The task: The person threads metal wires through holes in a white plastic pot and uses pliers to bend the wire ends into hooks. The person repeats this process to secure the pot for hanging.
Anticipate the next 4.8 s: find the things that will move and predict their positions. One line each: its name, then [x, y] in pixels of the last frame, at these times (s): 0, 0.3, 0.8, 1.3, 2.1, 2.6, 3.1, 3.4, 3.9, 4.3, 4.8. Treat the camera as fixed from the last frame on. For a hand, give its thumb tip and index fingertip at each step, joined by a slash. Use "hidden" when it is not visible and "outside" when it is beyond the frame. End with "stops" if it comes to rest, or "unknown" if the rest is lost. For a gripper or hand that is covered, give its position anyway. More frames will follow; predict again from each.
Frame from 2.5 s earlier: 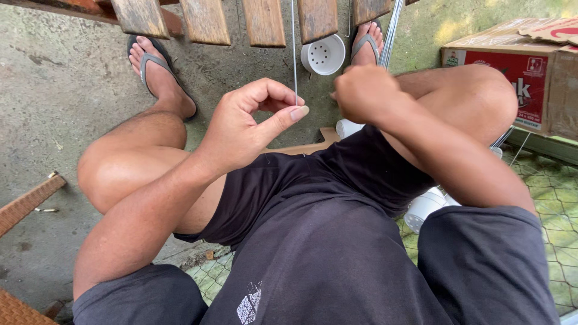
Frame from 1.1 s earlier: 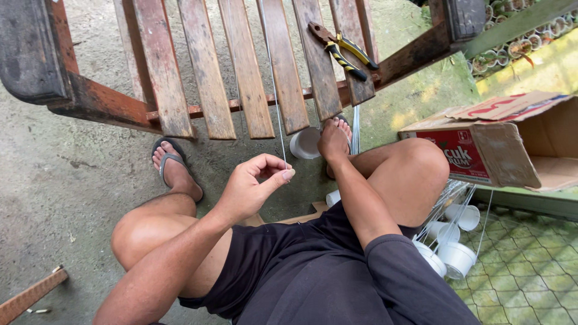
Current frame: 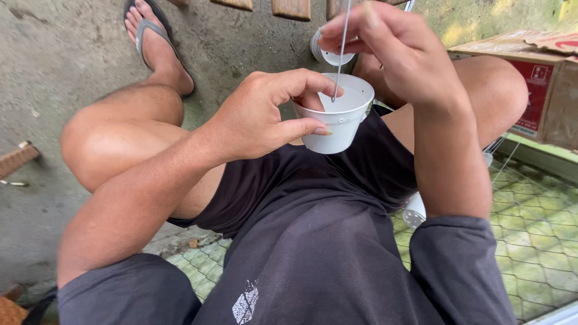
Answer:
white plastic pot: [334, 116] [316, 105] [298, 84] [295, 85] [294, 84] [294, 86] [312, 110] [330, 96] [363, 121] [364, 126] [331, 134]
three-strand metal wire hanger: [343, 47] [343, 52] [348, 56] [344, 58] [346, 62] [345, 64] [352, 60] [345, 57] [336, 50] [309, 29] [377, 67]
left hand: [324, 128]/[336, 92] [325, 124]/[337, 85] [310, 96]/[313, 84] [317, 99]/[324, 85] [317, 104]/[323, 89] [323, 102]/[325, 88] [327, 112]/[322, 90] [322, 120]/[320, 92] [336, 120]/[337, 106] [329, 121]/[322, 114] [296, 122]/[281, 132]
right hand: [357, 28]/[334, 39] [339, 67]/[342, 52] [340, 71]/[347, 52] [338, 73]/[346, 53] [331, 105]/[347, 80] [332, 105]/[347, 87] [339, 100]/[350, 89] [404, 52]/[390, 54] [353, 23]/outside [384, 29]/[372, 25] [373, 122]/[364, 107]

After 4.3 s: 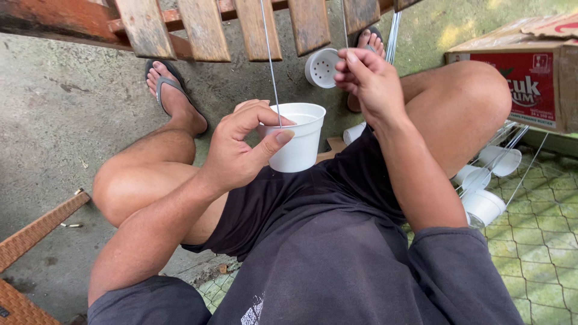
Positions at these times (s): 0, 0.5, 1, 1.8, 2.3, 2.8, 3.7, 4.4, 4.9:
white plastic pot: [294, 137] [277, 150] [264, 147] [255, 141] [262, 146] [260, 148] [274, 147] [305, 131] [303, 124]
three-strand metal wire hanger: [270, 61] [322, 85] [311, 96] [295, 87] [297, 57] [294, 55] [306, 59] [314, 79] [293, 69]
left hand: [289, 136]/[283, 131] [251, 140]/[248, 150] [214, 140]/[230, 152] [204, 129]/[228, 142] [211, 117]/[233, 137] [213, 120]/[231, 140] [223, 107]/[244, 133] [311, 138]/[242, 92] [303, 118]/[262, 91]
right hand: [346, 48]/[337, 46] [331, 132]/[322, 120] [315, 148]/[315, 139] [297, 137]/[289, 110] [299, 144]/[293, 115] [230, 60]/[237, 27] [314, 91]/[306, 101] [346, 84]/[335, 95] [341, 87]/[333, 91]

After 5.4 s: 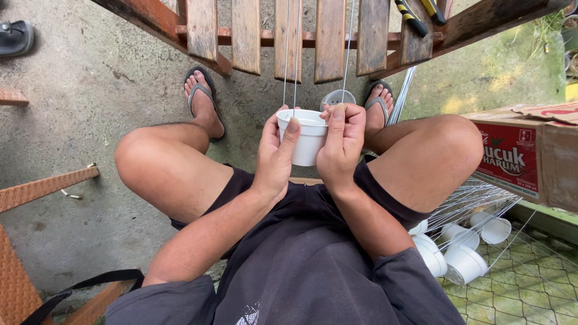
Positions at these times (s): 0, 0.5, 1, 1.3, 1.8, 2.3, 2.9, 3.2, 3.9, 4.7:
white plastic pot: [304, 136] [315, 130] [310, 144] [310, 142] [305, 139] [302, 140] [301, 143] [299, 143] [307, 136] [315, 96]
three-strand metal wire hanger: [297, 56] [364, 45] [358, 98] [353, 97] [346, 97] [339, 96] [337, 92] [335, 94] [347, 74] [366, 7]
left hand: [291, 125]/[289, 109] [276, 104]/[306, 94] [262, 116]/[323, 111] [260, 118]/[322, 108] [260, 114]/[312, 105] [259, 115]/[308, 109] [262, 116]/[303, 111] [256, 114]/[306, 110] [266, 115]/[313, 112] [273, 77]/[323, 61]
right hand: [338, 112]/[333, 112] [355, 96]/[353, 94] [347, 121]/[348, 107] [343, 126]/[349, 105] [335, 124]/[339, 113] [330, 127]/[333, 123] [331, 125]/[333, 123] [328, 144]/[326, 124] [333, 134]/[335, 121] [347, 100]/[347, 86]

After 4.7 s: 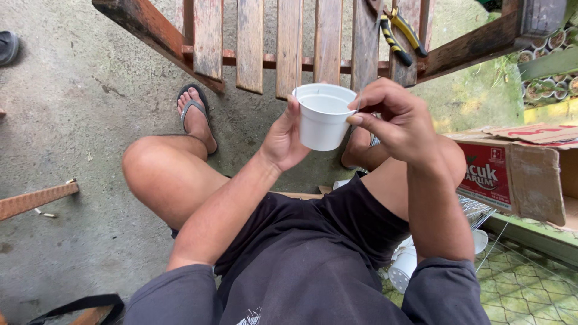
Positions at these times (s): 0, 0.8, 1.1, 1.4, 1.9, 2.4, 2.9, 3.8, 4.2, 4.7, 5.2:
white plastic pot: [323, 116] [328, 127] [319, 125] [318, 125] [324, 108] [310, 99] [310, 107] [311, 133] [313, 130] [311, 140] [312, 139]
three-strand metal wire hanger: [371, 45] [427, 82] [404, 70] [412, 78] [407, 71] [301, 59] [313, 73] [381, 99] [386, 99] [406, 109] [412, 112]
left hand: [289, 98]/[328, 86] [287, 125]/[337, 85] [268, 121]/[317, 92] [267, 122]/[311, 95] [275, 103]/[293, 73] [327, 148]/[286, 64] [333, 160]/[291, 73] [315, 180]/[312, 109] [318, 181]/[307, 99] [314, 192]/[306, 109] [312, 185]/[312, 109]
right hand: [354, 120]/[354, 108] [413, 108]/[379, 57] [369, 125]/[347, 64] [333, 182]/[337, 66] [319, 159]/[355, 66] [297, 131]/[357, 76] [320, 161]/[357, 96] [321, 115]/[321, 84] [317, 75]/[317, 78] [320, 121]/[320, 84] [313, 116]/[330, 92]

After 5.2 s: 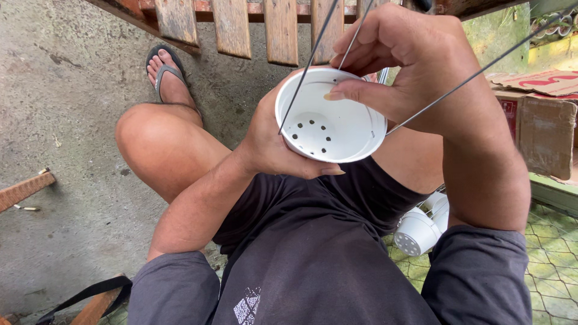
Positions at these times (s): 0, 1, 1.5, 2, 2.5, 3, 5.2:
three-strand metal wire hanger: [470, 78] [471, 90] [465, 80] [457, 78] [479, 78] [486, 89] [494, 82]
rusty pliers with yellow-black handles: [423, 4] [423, 4] [423, 4] [423, 4] [423, 4] [423, 4] outside
left hand: [332, 170]/[328, 77] [334, 179]/[317, 82] [338, 173]/[327, 87] [333, 174]/[324, 85] [339, 171]/[329, 80] [339, 176]/[332, 83] [332, 182]/[328, 77]
right hand: [334, 88]/[359, 54] [324, 88]/[339, 67] [329, 86]/[343, 71] [331, 82]/[339, 66] [330, 84]/[339, 69] [334, 87]/[339, 72] outside

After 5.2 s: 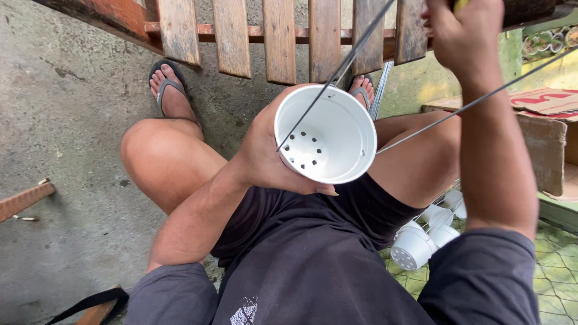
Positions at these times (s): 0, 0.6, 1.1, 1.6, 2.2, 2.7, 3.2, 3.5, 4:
white plastic pot: [325, 134] [324, 147] [327, 149] [327, 147] [324, 145] [321, 140] [321, 140] [322, 135] [321, 134]
three-strand metal wire hanger: [471, 103] [471, 131] [468, 149] [470, 160] [469, 146] [471, 130] [469, 132] [464, 125] [458, 127]
rusty pliers with yellow-black handles: [459, 5] [401, 93] [398, 93] [399, 96] [393, 96] [385, 95] [383, 95] stops
left hand: [326, 194]/[321, 96] [319, 201]/[323, 109] [322, 206]/[326, 111] [325, 204]/[328, 107] [323, 200]/[320, 105] [324, 196]/[318, 104] [325, 194]/[318, 106] [329, 191]/[319, 103] [327, 188]/[314, 101]
right hand: outside/[429, 2] [447, 93]/[432, 80] [441, 84]/[434, 72] [445, 102]/[434, 78] [436, 99]/[433, 85] [438, 104]/[429, 84] [433, 103]/[431, 88] [426, 92]/[428, 81] [425, 93]/[422, 76]

